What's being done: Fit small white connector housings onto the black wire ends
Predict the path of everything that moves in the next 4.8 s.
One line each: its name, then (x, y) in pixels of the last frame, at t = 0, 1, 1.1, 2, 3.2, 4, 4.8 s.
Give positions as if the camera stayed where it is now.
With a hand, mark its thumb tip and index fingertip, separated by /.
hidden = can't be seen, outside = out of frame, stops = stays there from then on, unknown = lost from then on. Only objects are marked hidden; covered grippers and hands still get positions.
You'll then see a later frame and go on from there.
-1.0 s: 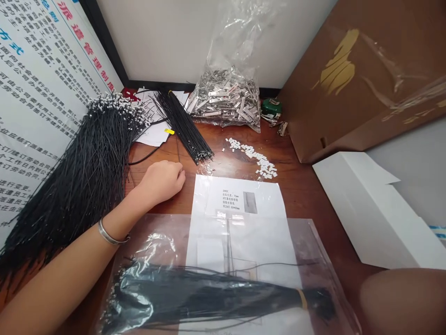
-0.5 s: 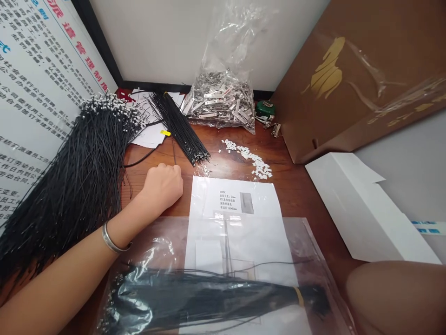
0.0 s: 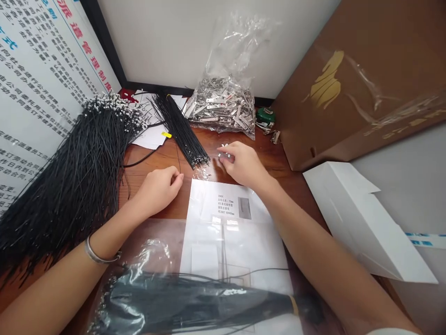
thin black wire: (177, 156) (189, 168) (188, 168) (186, 168) (171, 170) (193, 194) (187, 226)
left hand: (182, 175)/(178, 186) (197, 186)/(194, 195) (196, 186)/(194, 194) (196, 181)/(190, 177) (192, 187)/(192, 187) (198, 199)/(201, 183) (191, 172)/(192, 169)

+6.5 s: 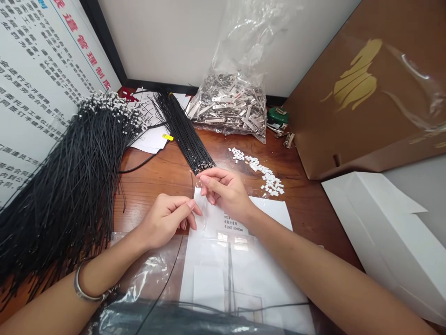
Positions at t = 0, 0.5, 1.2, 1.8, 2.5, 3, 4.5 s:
thin black wire: (174, 262) (167, 254) (162, 253) (164, 254) (158, 250) stops
small white connector housing: hidden hidden (196, 190) (198, 183) (193, 181) stops
left hand: (195, 200)/(200, 218) (190, 192)/(199, 206) (195, 194)/(199, 207) (199, 186)/(199, 191) (190, 182)/(191, 185) (191, 184)/(192, 185) (193, 186)/(193, 191)
right hand: (200, 177)/(197, 178) (199, 178)/(199, 179) (194, 183)/(194, 187) (200, 178)/(195, 179) (195, 181)/(196, 180) (193, 184)/(195, 182) (193, 184)/(193, 183)

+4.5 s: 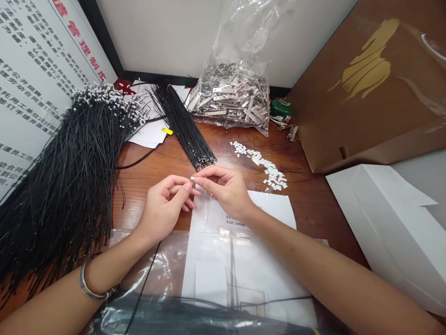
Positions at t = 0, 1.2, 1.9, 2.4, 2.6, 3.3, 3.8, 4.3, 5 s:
thin black wire: (156, 251) (156, 253) (157, 253) (154, 254) (154, 254) (156, 253) (157, 253) (161, 252) (87, 186)
left hand: (194, 183)/(194, 188) (195, 184)/(195, 187) (195, 182)/(191, 187) (194, 184)/(190, 189) (195, 185)/(190, 189) (193, 184)/(190, 187) (193, 183)/(192, 187) (195, 186)/(195, 185) (140, 143)/(140, 133)
right hand: (194, 180)/(194, 180) (194, 184)/(194, 185) (193, 183)/(197, 183) (192, 185)/(197, 186) (191, 186)/(196, 187) (190, 185)/(194, 186) (191, 184)/(194, 184) (197, 178)/(198, 178) (236, 154)/(240, 159)

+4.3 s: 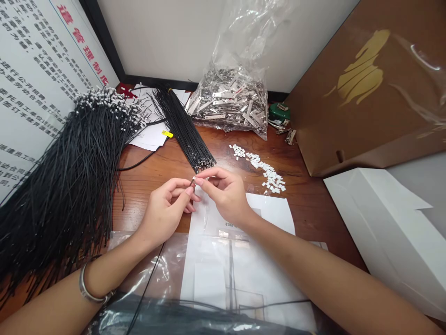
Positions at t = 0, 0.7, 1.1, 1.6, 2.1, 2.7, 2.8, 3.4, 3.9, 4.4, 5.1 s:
thin black wire: (160, 253) (89, 187) hidden hidden hidden hidden hidden hidden hidden hidden hidden
thin black wire: hidden hidden hidden hidden hidden (184, 134) (185, 134) (202, 157) (199, 178) (186, 254) (183, 244)
left hand: (195, 188)/(195, 187) (141, 146)/(141, 136) (99, 98)/(90, 104) (189, 156)/(196, 153) unknown
right hand: (196, 179)/(197, 180) (235, 156)/(239, 161) (236, 156)/(234, 151) (231, 156)/(227, 158) (217, 158)/(218, 159) (215, 159)/(216, 158) (214, 159)/(217, 159) (209, 179)/(200, 176) (202, 192)/(193, 196) (225, 167)/(223, 162) (212, 174)/(208, 168)

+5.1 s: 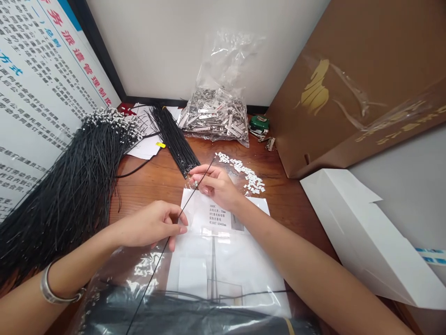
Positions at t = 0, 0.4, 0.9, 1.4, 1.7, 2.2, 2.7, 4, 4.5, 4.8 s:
thin black wire: (169, 238) (166, 235) (179, 235) (174, 237) (172, 239) (174, 240) stops
left hand: (190, 227)/(186, 230) (188, 214)/(178, 227) (200, 183)/(198, 196) (188, 191)/(186, 203) (186, 192)/(184, 205) (191, 192)/(187, 204) (190, 187)/(189, 197) (192, 191)/(189, 199) (193, 189)/(187, 194) (195, 190)/(187, 194)

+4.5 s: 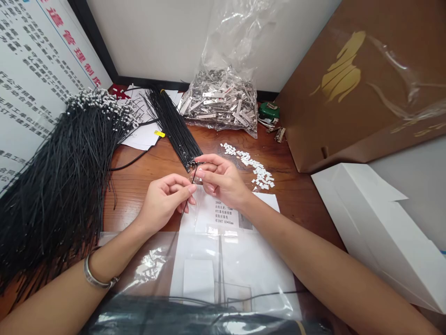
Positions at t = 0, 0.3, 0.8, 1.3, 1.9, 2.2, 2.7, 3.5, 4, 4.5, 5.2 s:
thin black wire: (176, 248) (176, 249) (176, 249) (163, 247) (155, 247) (162, 248) (162, 247) (157, 248) stops
left hand: (199, 187)/(191, 191) (201, 187)/(191, 192) (197, 182)/(193, 190) (193, 179)/(192, 185) (189, 179)/(188, 181) (188, 180)/(188, 181) (189, 179)/(189, 182) (189, 180)/(189, 185) (188, 180)/(188, 185) (187, 182)/(186, 188) (190, 181)/(189, 185)
right hand: (197, 173)/(196, 162) (197, 171)/(197, 161) (192, 177)/(193, 163) (192, 174)/(194, 169) (192, 176)/(192, 172) (190, 174)/(190, 173) (189, 176)/(191, 177) (187, 178)/(192, 180) (187, 179)/(191, 181) stops

